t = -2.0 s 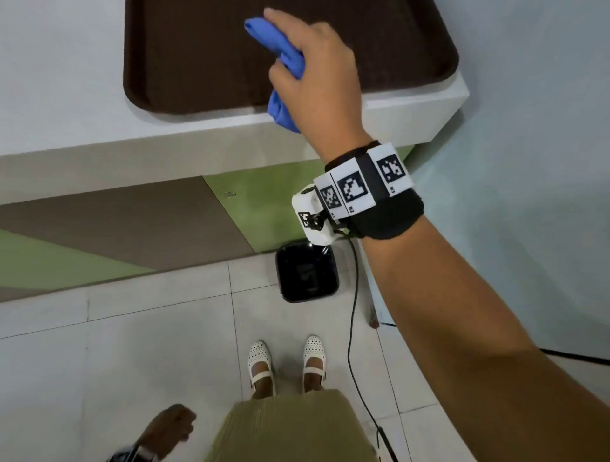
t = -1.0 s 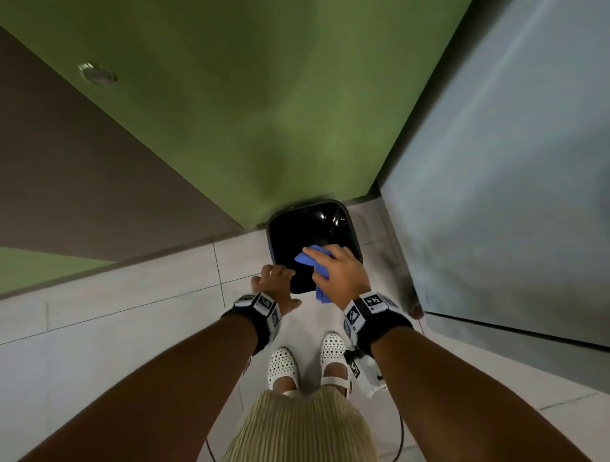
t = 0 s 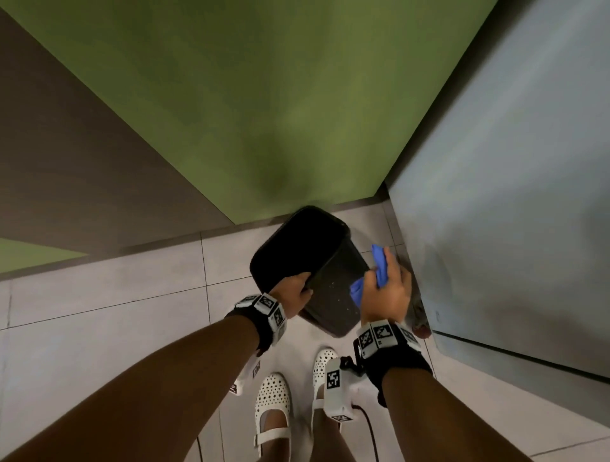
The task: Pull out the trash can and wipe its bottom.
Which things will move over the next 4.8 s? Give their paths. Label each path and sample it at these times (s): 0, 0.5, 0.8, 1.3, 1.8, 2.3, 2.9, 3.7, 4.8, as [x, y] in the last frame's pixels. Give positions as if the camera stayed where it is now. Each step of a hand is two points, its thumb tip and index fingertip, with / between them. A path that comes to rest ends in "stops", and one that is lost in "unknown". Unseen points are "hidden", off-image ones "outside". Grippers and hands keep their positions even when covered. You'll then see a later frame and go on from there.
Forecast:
blue cloth: [372, 274] [321, 280] [313, 283] [335, 270] [310, 280] [342, 287] [302, 265] [360, 260] [307, 280]
black plastic trash can: [314, 269] [322, 277] [318, 281] [316, 277] [318, 276] [317, 276] [310, 274] [308, 271] [310, 276]
left hand: [312, 286]/[311, 272] [306, 275]/[313, 271] [290, 267]/[305, 274] [283, 263]/[293, 273] [284, 264]/[294, 269] [286, 263]/[289, 264] [282, 262]/[291, 258] [281, 263]/[292, 265] [282, 264]/[297, 271]
right hand: [376, 270]/[388, 248] [317, 274]/[328, 251] [295, 283]/[305, 259] [321, 269]/[332, 248] [294, 283]/[300, 258] [324, 292]/[339, 272] [285, 270]/[286, 249] [351, 256]/[371, 245] [289, 293]/[295, 270]

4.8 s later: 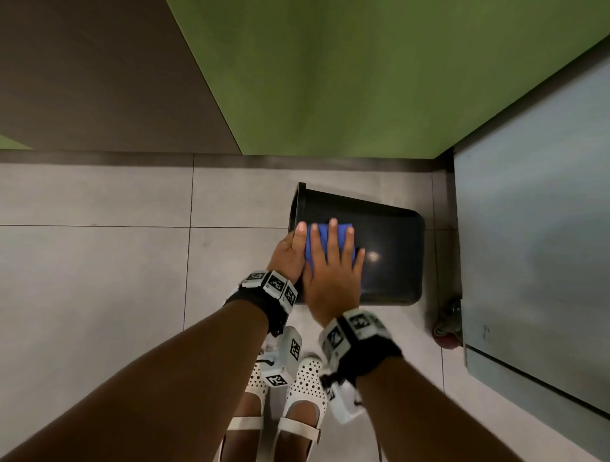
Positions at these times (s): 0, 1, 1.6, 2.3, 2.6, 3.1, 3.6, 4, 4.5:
blue cloth: [329, 249] [389, 233] [394, 243] [394, 235] [377, 254] [371, 253] [389, 219] [389, 232] [386, 236]
black plastic trash can: [357, 248] [358, 247] [355, 254] [366, 251] [364, 249] [367, 233] [371, 225] [369, 226] [371, 221]
left hand: [301, 220]/[317, 233] [324, 190]/[320, 223] [297, 202]/[291, 197] [312, 224]/[314, 225] [318, 213]/[320, 228] [311, 219]/[302, 198] [312, 215]/[310, 185] [329, 192]/[332, 163] [320, 181]/[317, 161]
right hand: [301, 261]/[315, 232] [371, 229]/[395, 208] [378, 239]/[395, 216] [388, 219]/[394, 203] [357, 238]/[365, 216] [350, 251]/[370, 227] [377, 210]/[397, 188] [370, 223]/[388, 198] [365, 229]/[383, 206]

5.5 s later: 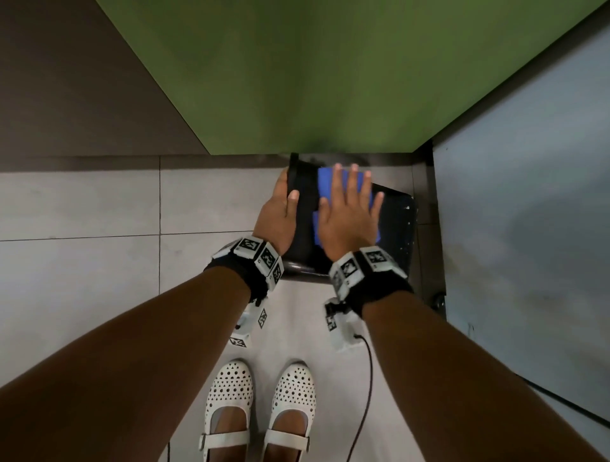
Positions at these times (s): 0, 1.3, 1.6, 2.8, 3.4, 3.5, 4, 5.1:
blue cloth: [343, 203] [402, 228] [380, 229] [363, 190] [356, 243] [353, 240] [336, 224] [340, 228]
black plastic trash can: [350, 220] [350, 219] [350, 218] [348, 223] [340, 263] [341, 261] [347, 230] [344, 236]
left hand: [296, 188]/[289, 164] [289, 191]/[284, 154] [289, 190]/[286, 153] [294, 198]/[280, 165] [296, 173]/[295, 201] [292, 171]/[299, 200] [289, 200]/[298, 207] [282, 224]/[289, 242]
right hand: [326, 196]/[341, 164] [393, 218]/[406, 192] [360, 221]/[366, 201] [357, 177]/[362, 167] [351, 236]/[359, 218] [345, 235]/[354, 216] [329, 211]/[334, 198] [325, 219]/[337, 192]

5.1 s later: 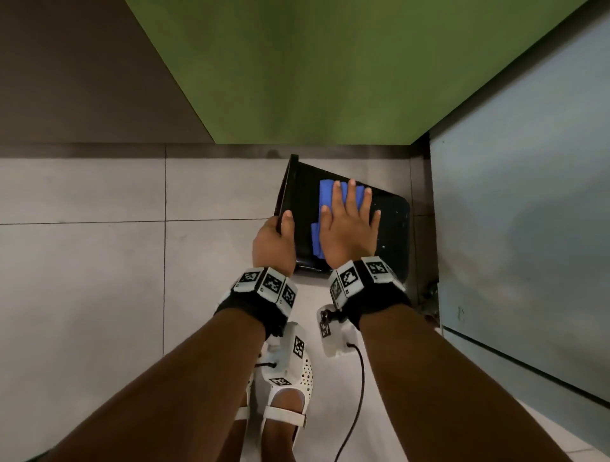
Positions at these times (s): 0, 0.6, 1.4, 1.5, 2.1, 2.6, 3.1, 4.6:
blue cloth: [339, 214] [353, 214] [360, 225] [327, 229] [331, 233] [375, 223] [312, 182] [389, 228]
left hand: [285, 208]/[291, 227] [281, 222]/[291, 243] [283, 207]/[271, 185] [282, 211]/[273, 184] [285, 215]/[270, 184] [281, 221]/[271, 184] [283, 212]/[272, 183] [285, 215]/[283, 212]
right hand: [325, 205]/[337, 180] [339, 206]/[357, 182] [343, 220]/[361, 193] [307, 228]/[318, 198] [310, 233]/[323, 211] [364, 214]/[385, 193] [308, 165]/[310, 148] [394, 221]/[416, 213]

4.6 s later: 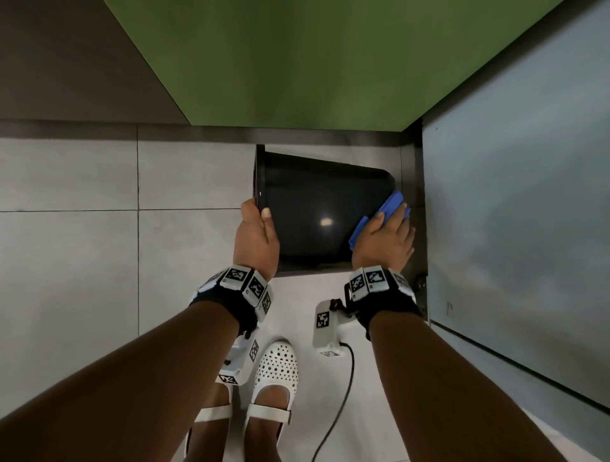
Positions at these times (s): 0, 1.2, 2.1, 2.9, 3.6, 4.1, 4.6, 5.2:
blue cloth: [378, 219] [329, 195] [297, 228] [299, 189] [302, 176] [290, 229] [295, 162] [376, 205]
black plastic trash can: [325, 211] [317, 230] [327, 214] [324, 204] [327, 203] [324, 203] [325, 195] [327, 193]
left hand: [267, 205]/[265, 202] [259, 172]/[277, 205] [265, 178]/[278, 201] [260, 192]/[259, 159] [267, 199]/[257, 161] [258, 192]/[257, 161] [263, 185]/[255, 158] [263, 185]/[252, 156]
right hand: [383, 213]/[406, 204] [330, 181]/[328, 199] [278, 225]/[290, 204] [279, 183]/[289, 152] [283, 168]/[294, 138] [264, 239]/[275, 203] [275, 151]/[284, 124] [370, 198]/[390, 175]

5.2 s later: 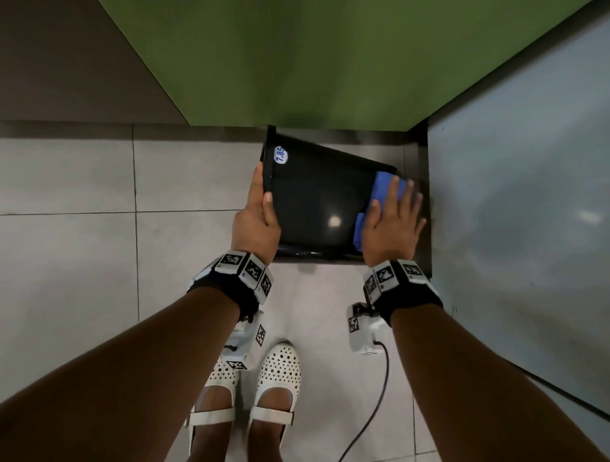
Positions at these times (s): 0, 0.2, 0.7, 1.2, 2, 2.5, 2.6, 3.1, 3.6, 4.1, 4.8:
blue cloth: [382, 209] [369, 232] [355, 182] [312, 244] [329, 219] [324, 261] [324, 264] [305, 223] [332, 207] [319, 218] [373, 219]
black plastic trash can: [334, 198] [332, 199] [332, 200] [333, 206] [332, 210] [323, 242] [326, 231] [326, 198] [326, 204] [327, 207] [326, 210]
left hand: [267, 190]/[256, 160] [267, 193]/[256, 162] [268, 190]/[256, 161] [265, 197]/[256, 166] [267, 196]/[271, 185] [267, 146]/[253, 164] [258, 150]/[251, 158] [259, 161]/[264, 176] [268, 201]/[274, 209] [259, 185]/[271, 204] [262, 188]/[273, 227]
right hand: [376, 201]/[397, 178] [357, 225]/[380, 209] [341, 172]/[355, 144] [289, 244]/[303, 216] [306, 217]/[320, 186] [302, 264]/[312, 237] [302, 266]/[312, 239] [278, 219]/[287, 187] [316, 182]/[321, 149] [298, 214]/[303, 184] [369, 195]/[396, 176]

